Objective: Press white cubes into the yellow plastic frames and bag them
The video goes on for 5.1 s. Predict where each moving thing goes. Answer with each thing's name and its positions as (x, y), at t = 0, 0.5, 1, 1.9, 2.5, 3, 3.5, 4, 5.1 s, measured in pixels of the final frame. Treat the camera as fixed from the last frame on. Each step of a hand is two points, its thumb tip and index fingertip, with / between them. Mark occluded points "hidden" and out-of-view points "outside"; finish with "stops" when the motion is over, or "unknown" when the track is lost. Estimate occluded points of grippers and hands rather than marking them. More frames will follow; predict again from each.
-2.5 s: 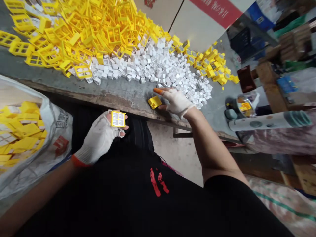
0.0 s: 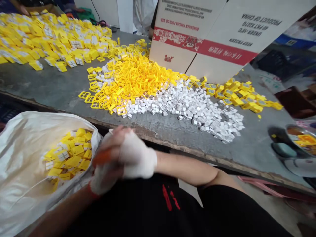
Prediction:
yellow four-slot frame: hidden (148, 87) (153, 150) (149, 142) (149, 141) (145, 141) (146, 145) (144, 142) (147, 151)
small white cube: hidden hidden hidden (171, 124) (148, 144) (145, 143) (145, 148) (142, 145) (146, 154)
small white cube: hidden hidden hidden hidden hidden hidden hidden (156, 128) (150, 154)
right hand: (131, 116)/(125, 110) (145, 95)/(148, 96) (174, 134)/(172, 131) (174, 127)/(173, 122) (157, 143)/(153, 139) (166, 118)/(164, 117) (148, 144)/(146, 142) (161, 118)/(157, 110) (147, 152)/(151, 148)

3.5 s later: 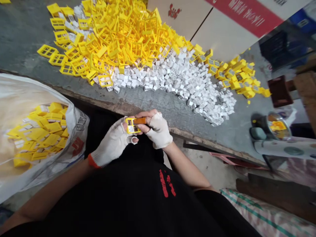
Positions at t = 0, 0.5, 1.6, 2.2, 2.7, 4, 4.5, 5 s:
yellow four-slot frame: (133, 125) (130, 122) (133, 132) (130, 125) (127, 129) hidden hidden (146, 104)
yellow plastic housing: hidden hidden hidden hidden hidden hidden (240, 73) (232, 74)
small white cube: (131, 129) (128, 125) (132, 136) (128, 128) hidden hidden hidden hidden
small white cube: hidden (146, 106) (136, 136) (132, 128) hidden hidden hidden hidden
left hand: (131, 120)/(133, 119) (127, 117)/(130, 119) (131, 130)/(132, 124) (128, 120)/(129, 121) (126, 124)/(130, 122) unknown
right hand: (136, 124)/(133, 121) (153, 96)/(149, 86) (133, 134)/(138, 129) (149, 103)/(147, 100) (124, 131)/(126, 131) (151, 126)/(144, 123) (237, 79)/(240, 75) (227, 78)/(233, 74)

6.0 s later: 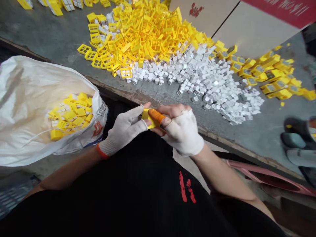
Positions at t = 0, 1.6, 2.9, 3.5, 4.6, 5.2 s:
yellow four-slot frame: hidden hidden (152, 113) (158, 113) (151, 113) (145, 108)
right hand: (150, 128)/(147, 113) (158, 57)/(154, 59) (196, 97)/(201, 95) (157, 122)/(154, 121) (151, 111)/(150, 110) (144, 110)/(142, 111)

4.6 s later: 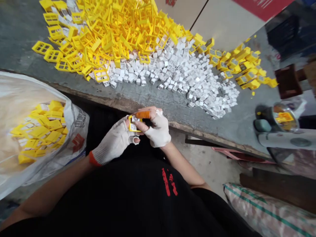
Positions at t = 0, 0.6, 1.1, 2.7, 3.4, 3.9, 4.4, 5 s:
yellow four-slot frame: (135, 123) (128, 118) (123, 115) (129, 116) (129, 114) hidden hidden (119, 133)
yellow plastic housing: hidden hidden hidden hidden hidden hidden (218, 62) (159, 101)
left hand: (133, 118)/(135, 119) (125, 114)/(129, 113) (118, 108)/(122, 108) (126, 110)/(128, 109) (136, 114)/(130, 108) unknown
right hand: (134, 122)/(134, 119) (128, 120)/(126, 120) (146, 83)/(145, 83) (165, 87)/(158, 86) (134, 126)/(132, 120) (229, 73)/(232, 68) (212, 69)/(215, 64) (156, 94)/(160, 98)

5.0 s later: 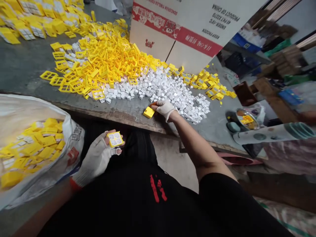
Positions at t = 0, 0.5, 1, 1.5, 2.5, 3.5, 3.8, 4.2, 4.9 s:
yellow plastic housing: (149, 113) (134, 122) (125, 133) (126, 134) (119, 137) hidden hidden hidden hidden
yellow four-slot frame: hidden hidden hidden hidden hidden hidden hidden (130, 98) (153, 122)
left hand: (112, 135)/(113, 131) (110, 129)/(116, 125) (116, 130)/(121, 125) (118, 132)/(123, 126) (118, 137)/(118, 127) (21, 140)/(21, 133) (38, 141)/(37, 139) (115, 113)/(117, 113) (159, 118)/(149, 123)
right hand: (145, 107)/(149, 110) (133, 130)/(130, 112) (126, 146)/(120, 126) (129, 147)/(122, 126) (121, 141)/(120, 132) (131, 89)/(128, 87) (130, 81)/(130, 81) (129, 92)/(134, 96) (181, 116)/(179, 112)

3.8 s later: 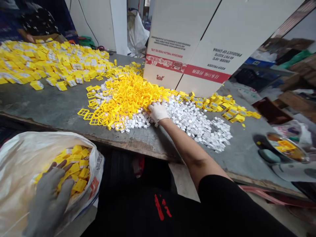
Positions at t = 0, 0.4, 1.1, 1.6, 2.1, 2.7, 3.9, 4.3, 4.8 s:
yellow four-slot frame: hidden (150, 130) (174, 155) (172, 158) (159, 166) (160, 164) (156, 161) (163, 165) (165, 167)
small white cube: hidden hidden hidden (195, 144) (158, 168) (158, 166) (154, 163) (161, 167) (162, 171)
small white cube: hidden hidden hidden hidden hidden (186, 144) (158, 164) (165, 169) (167, 171)
small white cube: hidden hidden hidden hidden hidden hidden hidden (177, 157) (165, 164)
left hand: (75, 175)/(74, 172) (139, 146)/(138, 143) (182, 153)/(170, 155) (174, 159)/(163, 152) (160, 165)/(158, 158) (161, 161)/(161, 158) (155, 158)/(156, 155) (163, 161)/(163, 160) (165, 166)/(162, 162)
right hand: (147, 111)/(146, 110) (150, 126)/(153, 127) (202, 143)/(198, 138) (193, 145)/(191, 144) (171, 174)/(162, 168) (184, 147)/(183, 144) (184, 137)/(186, 135) (177, 160)/(176, 157) (166, 170)/(163, 166)

